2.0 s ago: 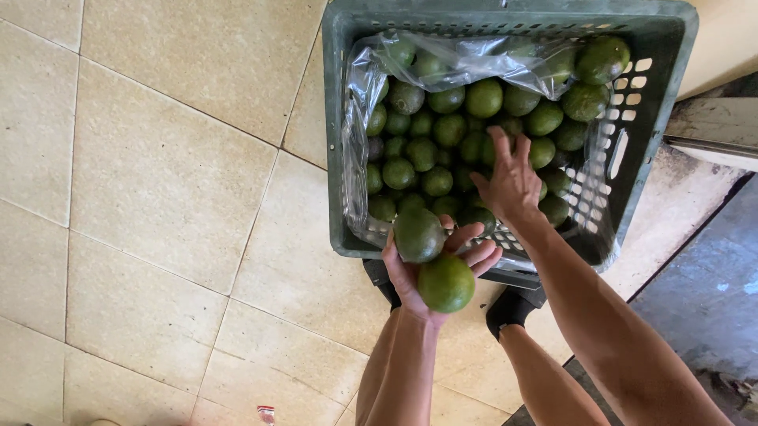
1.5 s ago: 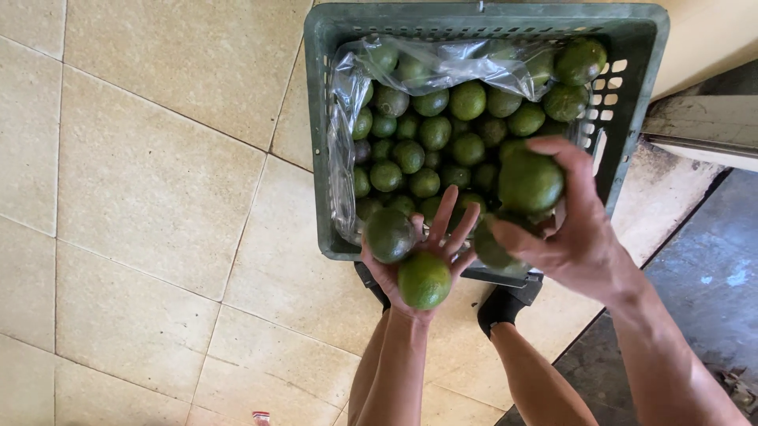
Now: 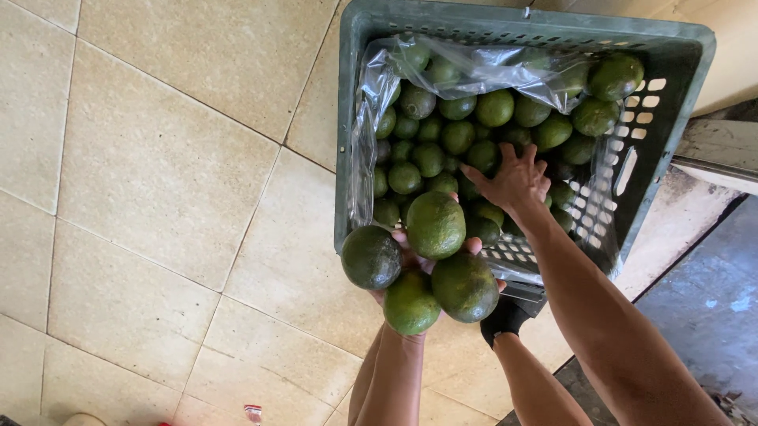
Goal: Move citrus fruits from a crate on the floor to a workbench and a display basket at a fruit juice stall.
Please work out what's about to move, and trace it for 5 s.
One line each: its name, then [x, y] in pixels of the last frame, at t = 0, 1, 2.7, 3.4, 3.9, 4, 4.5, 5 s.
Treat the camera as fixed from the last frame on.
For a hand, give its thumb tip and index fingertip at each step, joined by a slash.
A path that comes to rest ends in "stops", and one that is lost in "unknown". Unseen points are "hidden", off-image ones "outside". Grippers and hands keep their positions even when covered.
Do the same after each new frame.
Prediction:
dark green citrus fruit: [370, 257] [357, 287] hidden hidden hidden hidden hidden hidden
bright green citrus fruit: [411, 303] [403, 329] hidden hidden hidden hidden hidden hidden
green citrus fruit: [435, 224] [416, 250] hidden hidden hidden hidden hidden hidden
green citrus fruit: [464, 285] [453, 310] hidden hidden hidden hidden hidden hidden
left hand: [353, 260]/[382, 240] [336, 286]/[359, 254] unknown
right hand: [464, 178]/[501, 146] [421, 188]/[419, 188] unknown

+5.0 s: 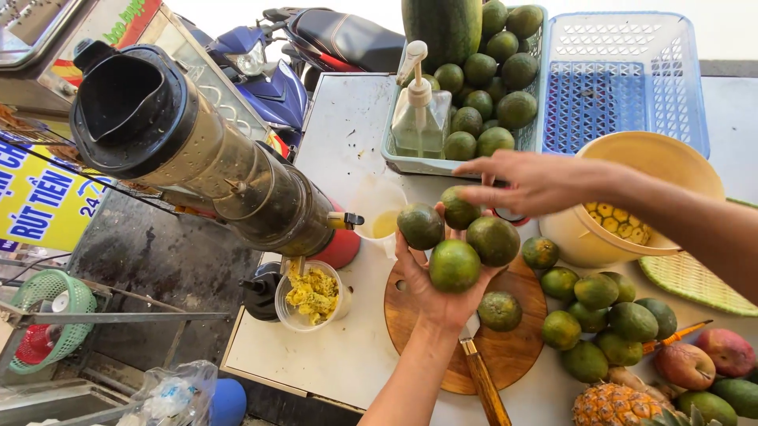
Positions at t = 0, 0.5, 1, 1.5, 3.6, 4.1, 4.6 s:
dark green citrus fruit: [420, 226] [431, 186] [442, 179] [471, 151] hidden hidden hidden
bright green citrus fruit: [454, 265] [471, 213] [474, 214] [483, 194] hidden hidden hidden
green citrus fruit: [461, 207] [463, 162] [456, 90] hidden hidden hidden hidden
green citrus fruit: [493, 240] [506, 186] [484, 97] hidden hidden hidden hidden
left hand: [395, 230]/[440, 206] [405, 192]/[454, 169] [415, 182]/[461, 172] [455, 145]/[481, 147] unknown
right hand: [461, 196]/[456, 170] [466, 166]/[460, 143] [451, 82]/[458, 61] [466, 147]/[448, 129] outside outside outside

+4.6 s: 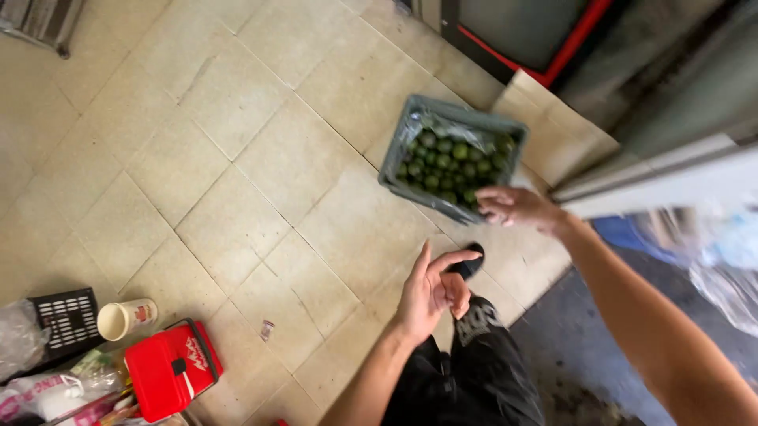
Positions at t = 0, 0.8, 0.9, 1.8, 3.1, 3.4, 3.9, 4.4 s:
dark green citrus fruit: hidden hidden hidden [412, 142] [389, 139] [392, 141] [382, 149] [373, 156]
mottled green citrus fruit: hidden hidden hidden [400, 155] [396, 153] [400, 152] [392, 163] [387, 172]
brownish green citrus fruit: hidden [430, 108] [430, 108] [430, 108] [435, 103] [409, 124] [407, 142] [401, 149]
dark brownish citrus fruit: hidden hidden hidden hidden [434, 125] [415, 139] [415, 160] [411, 169]
left hand: [445, 244]/[489, 253] [410, 153]/[422, 154] [408, 156]/[419, 157] [391, 146]/[405, 137] [380, 140]/[397, 129] [380, 140]/[400, 132] [378, 145]/[396, 136] [374, 157]/[391, 149]
right hand: [490, 196]/[481, 185] [406, 154]/[418, 141] [400, 154]/[417, 144] [431, 123]/[426, 127] [436, 107]/[438, 112] [403, 135]/[422, 125] [448, 107]/[443, 111] [500, 107]/[515, 96]

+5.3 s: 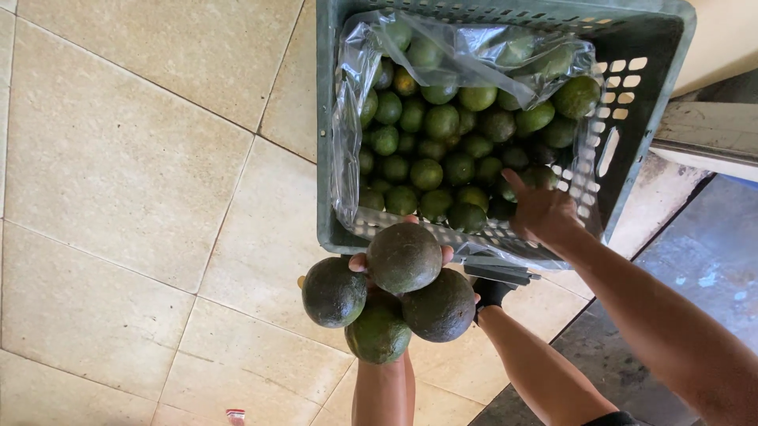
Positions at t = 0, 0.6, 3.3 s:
dark green citrus fruit: [334, 291] [352, 299] hidden
mottled green citrus fruit: [379, 329] [391, 339] hidden
brownish green citrus fruit: [404, 257] [424, 268] hidden
dark brownish citrus fruit: [438, 304] [454, 318] hidden
handful of green citrus fruits: [560, 181] [544, 239] hidden
left hand: [325, 366]/[361, 351] [314, 320]/[356, 297] unknown
right hand: [519, 219]/[512, 167] [500, 215]/[522, 181] unknown

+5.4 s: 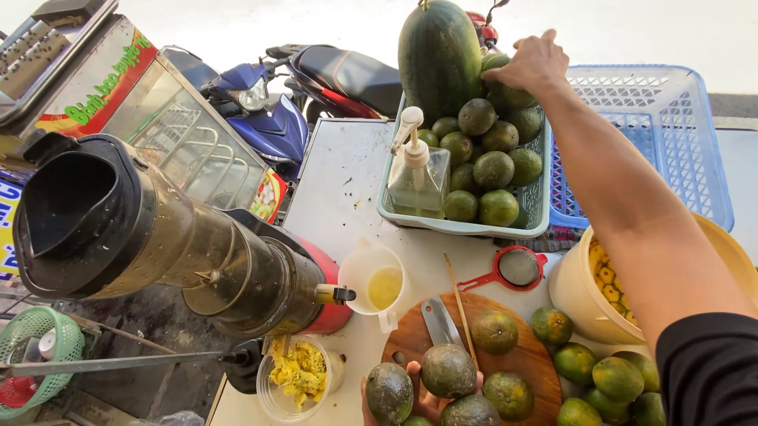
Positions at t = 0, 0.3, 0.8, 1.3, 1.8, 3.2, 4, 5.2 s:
dark green citrus fruit: hidden [401, 370] [429, 262] [432, 261] [428, 292] [482, 185] [469, 185] hidden
mottled green citrus fruit: hidden [428, 415] [463, 306] [476, 295] [463, 331] [499, 276] [539, 119] hidden
brownish green citrus fruit: hidden [462, 348] [474, 241] [476, 228] hidden [443, 133] [443, 133] hidden
dark brownish citrus fruit: hidden [484, 398] [510, 270] [516, 256] hidden hidden hidden hidden
right hand: [483, 76]/[519, 53] [477, 78]/[506, 62] [479, 220]/[461, 199] [477, 237]/[472, 194] [430, 124]/[420, 97] [478, 203]/[472, 163] [530, 143]/[543, 98] unknown

